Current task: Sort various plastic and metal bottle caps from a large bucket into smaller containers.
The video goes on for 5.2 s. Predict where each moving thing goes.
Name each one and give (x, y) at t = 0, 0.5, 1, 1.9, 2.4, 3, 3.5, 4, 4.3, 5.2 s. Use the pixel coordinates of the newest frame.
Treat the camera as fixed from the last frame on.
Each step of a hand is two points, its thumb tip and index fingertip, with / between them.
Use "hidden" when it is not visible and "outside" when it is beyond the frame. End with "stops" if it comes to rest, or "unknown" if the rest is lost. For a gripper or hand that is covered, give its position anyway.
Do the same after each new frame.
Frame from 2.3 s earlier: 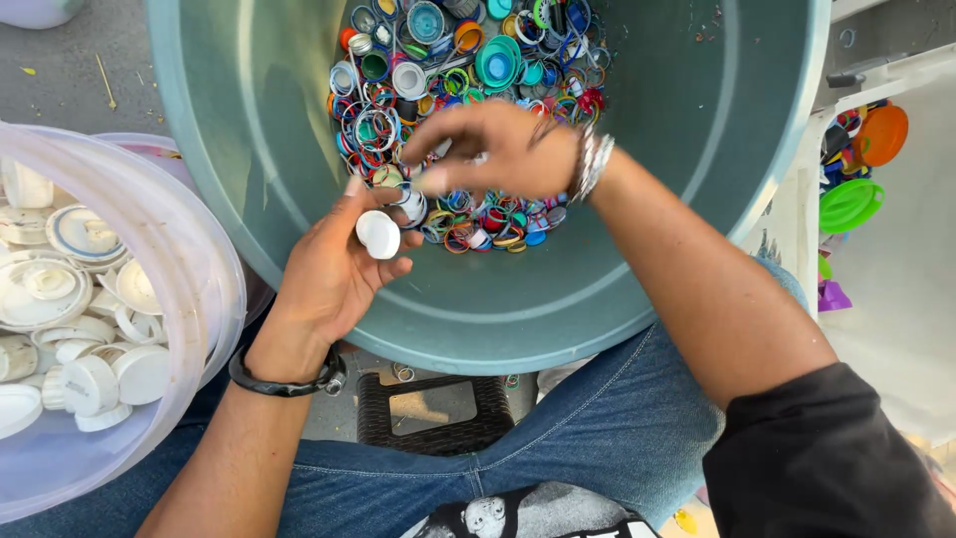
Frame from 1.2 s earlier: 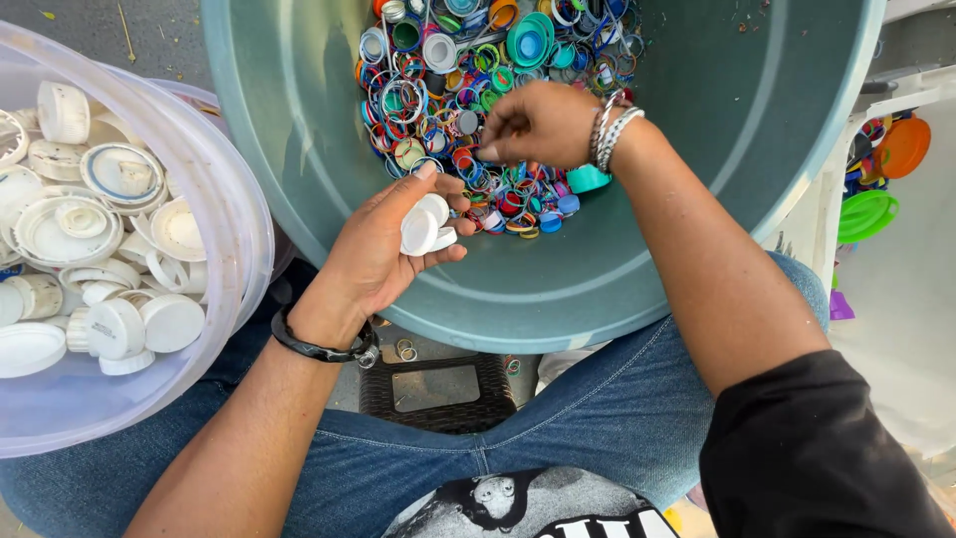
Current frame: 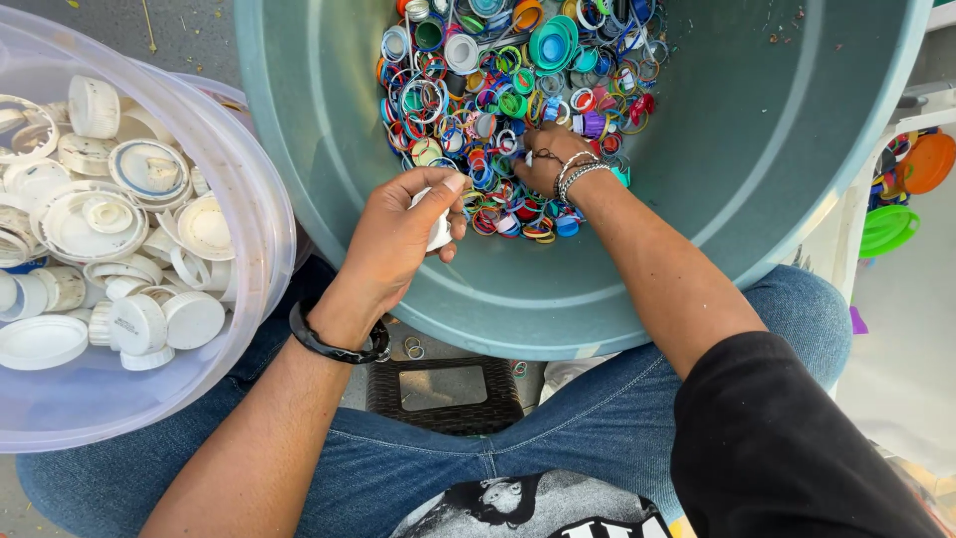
handful of white bottle caps: (436, 227) (437, 223) (448, 223) (421, 190) (406, 176) (434, 200) (449, 214) (390, 183) (410, 197) (385, 180)
large white plastic cap: hidden hidden hidden hidden hidden (514, 172) (510, 196) outside (715, 416) hidden
blue plastic strip: hidden hidden (499, 163) (559, 101) (553, 130) (553, 130) (553, 130) (553, 130) (553, 130) hidden
left hand: (458, 182)/(470, 188) (462, 180)/(472, 186) (496, 220)/(486, 182) (443, 152)/(435, 164) (399, 130)/(426, 133) (471, 185)/(477, 181) (487, 206)/(490, 168) (394, 135)/(413, 142) (407, 151)/(422, 158) (372, 135)/(390, 143)
right hand: (520, 171)/(524, 144) (517, 173)/(513, 146) (511, 191)/(518, 195) (576, 162)/(602, 79) (448, 207)/(432, 180) (530, 149)/(503, 153) (503, 193)/(505, 111) outside (704, 407)/(721, 393) (472, 76)/(491, 2)

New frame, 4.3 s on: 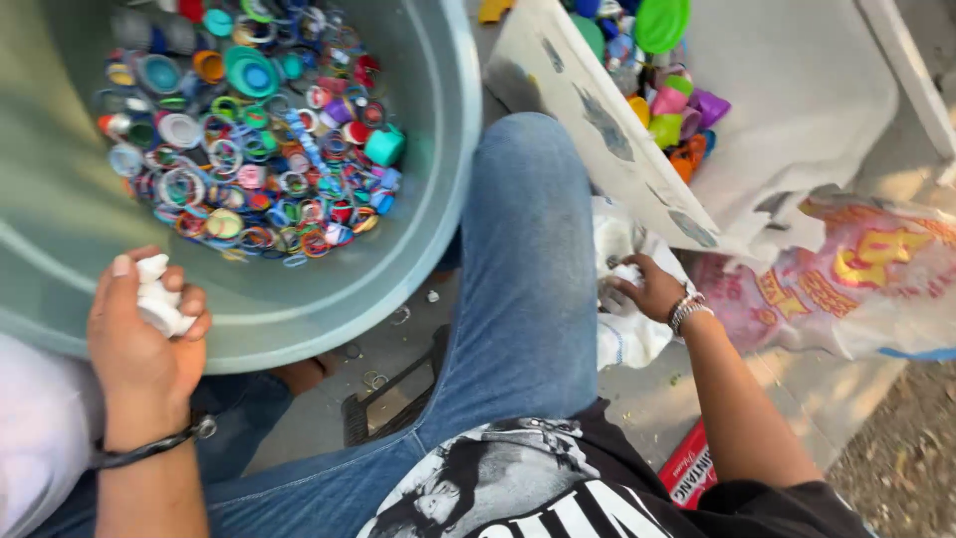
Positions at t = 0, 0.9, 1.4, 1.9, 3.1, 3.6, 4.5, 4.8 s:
handful of white bottle caps: (158, 296) (112, 301) (87, 304) (60, 317) (44, 318) (51, 320) stops
left hand: (115, 265)/(145, 259) (68, 274)/(96, 268) (42, 287)/(72, 279) outside/(24, 274) outside/(9, 274) outside/(18, 273) outside/(22, 278) outside/(27, 276)
right hand: (611, 274)/(624, 252) (204, 146)/(167, 77) (257, 184)/(223, 169) (213, 191)/(166, 179) (259, 196)/(242, 188) (258, 131)/(201, 97) (337, 187)/(326, 189) (342, 202)/(335, 200)

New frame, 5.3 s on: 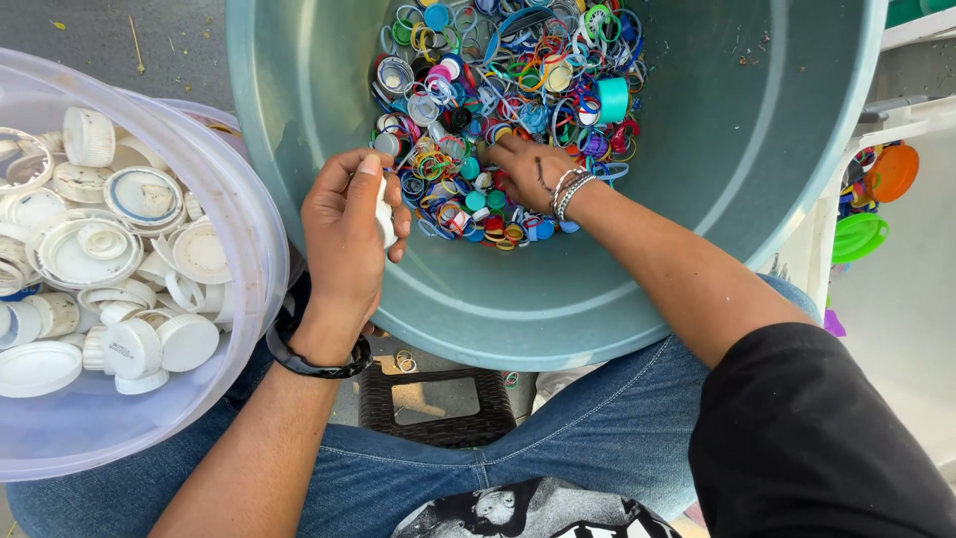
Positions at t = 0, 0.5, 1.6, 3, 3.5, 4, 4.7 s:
handful of white bottle caps: (384, 214) (390, 222) (433, 199) (365, 196) (382, 196) (415, 212) (425, 221)
white cap with red and blue print: hidden hidden hidden hidden hidden (504, 181) (511, 160)
left hand: (372, 161)/(389, 164) (379, 163)/(397, 168) (455, 198)/(436, 172) (390, 165)/(397, 159) (410, 171)/(419, 177) (437, 192)/(444, 182) (434, 183)/(439, 202)
right hand: (507, 175)/(491, 151) (497, 195)/(480, 178) (451, 158)/(436, 158) (505, 185)/(495, 163) (495, 220)/(486, 215) (478, 218)/(483, 201) (499, 187)/(489, 164)

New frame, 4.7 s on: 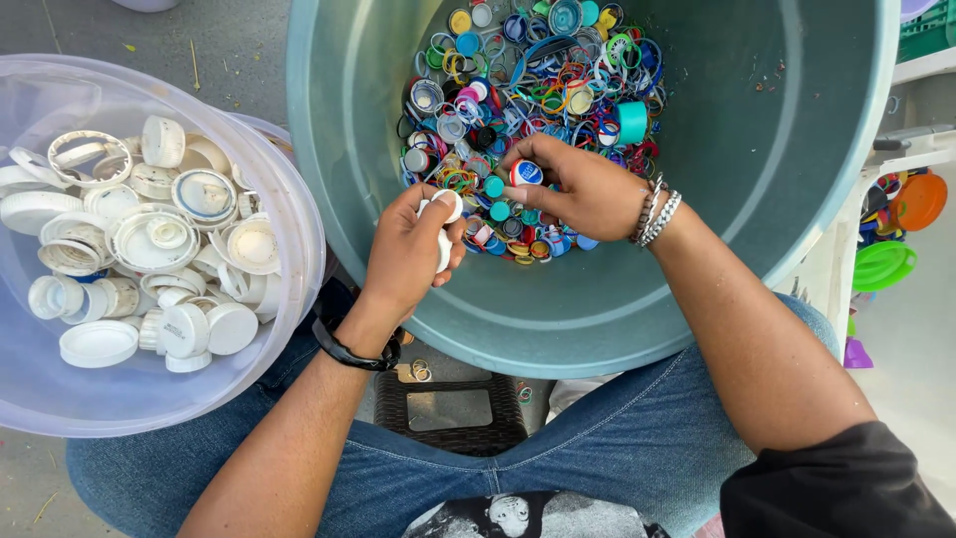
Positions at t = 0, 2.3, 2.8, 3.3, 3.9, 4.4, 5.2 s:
white cap with red and blue print: (526, 175) (456, 259) (543, 194) (613, 169) (594, 181) (588, 176) hidden
dark blue bottle cap: hidden hidden (470, 239) (498, 236) (538, 231) (473, 234) (163, 365)
right hand: (513, 200)/(505, 178) (455, 263)/(475, 240) (570, 173)/(545, 171) (654, 149)/(616, 150) (623, 172)/(602, 165) (598, 187)/(598, 173) (561, 248)/(538, 230)

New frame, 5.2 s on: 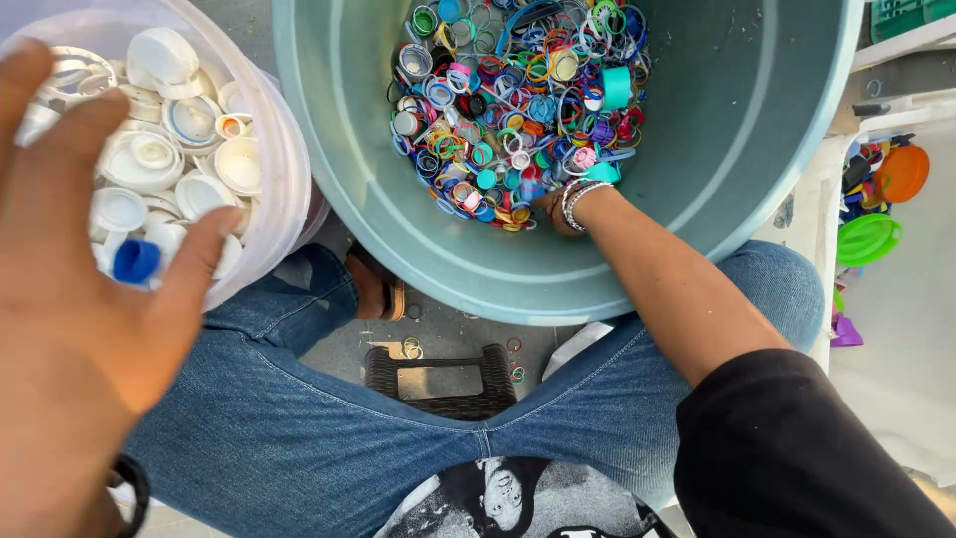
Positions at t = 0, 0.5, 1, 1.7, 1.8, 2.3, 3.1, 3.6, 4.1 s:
left hand: (226, 220)/(122, 114) (443, 233)/(443, 221) (457, 228)/(446, 197) (446, 150)/(459, 141) (441, 140)/(455, 138) (436, 138)/(452, 144) (441, 137)/(456, 160) (435, 128)/(454, 149) (436, 138)/(460, 148)
right hand: (548, 212)/(526, 195) (538, 198)/(532, 177) (491, 173)/(487, 158) (563, 226)/(560, 217) (559, 221)/(564, 210) (559, 225)/(554, 214) (490, 173)/(503, 114) (455, 41)/(457, 28) (458, 19)/(460, 4)

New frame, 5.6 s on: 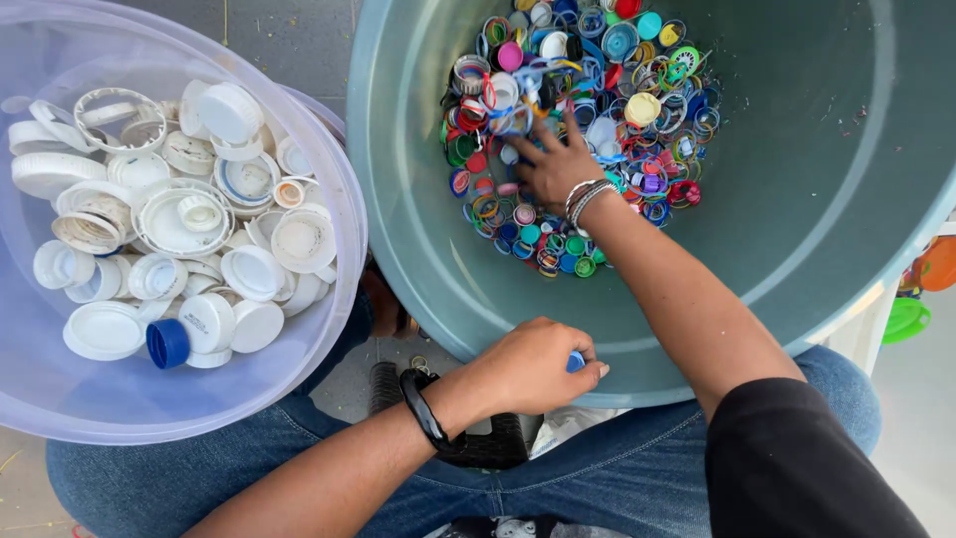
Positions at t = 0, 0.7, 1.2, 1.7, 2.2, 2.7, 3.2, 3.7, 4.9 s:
light blue bottle cap: (575, 362) (572, 369) hidden hidden hidden hidden (518, 327) (543, 292) hidden
teal cap with orange inside: hidden hidden hidden hidden (591, 276) (562, 283) (537, 290) (561, 255) hidden
left hand: (604, 374)/(586, 372) (599, 378)/(582, 376) outside/(343, 532) outside (605, 327)/(589, 244) (538, 263)/(510, 247) (531, 261)/(548, 314) (550, 216)/(562, 277) (561, 150)/(579, 201)
right hand: (531, 191)/(515, 171) (580, 213)/(563, 192) (546, 237)/(526, 224) (531, 227)/(541, 214) (600, 251)/(582, 238) (561, 234)/(545, 214) (563, 248)/(554, 232) (589, 283)/(590, 232) outside/(687, 10)

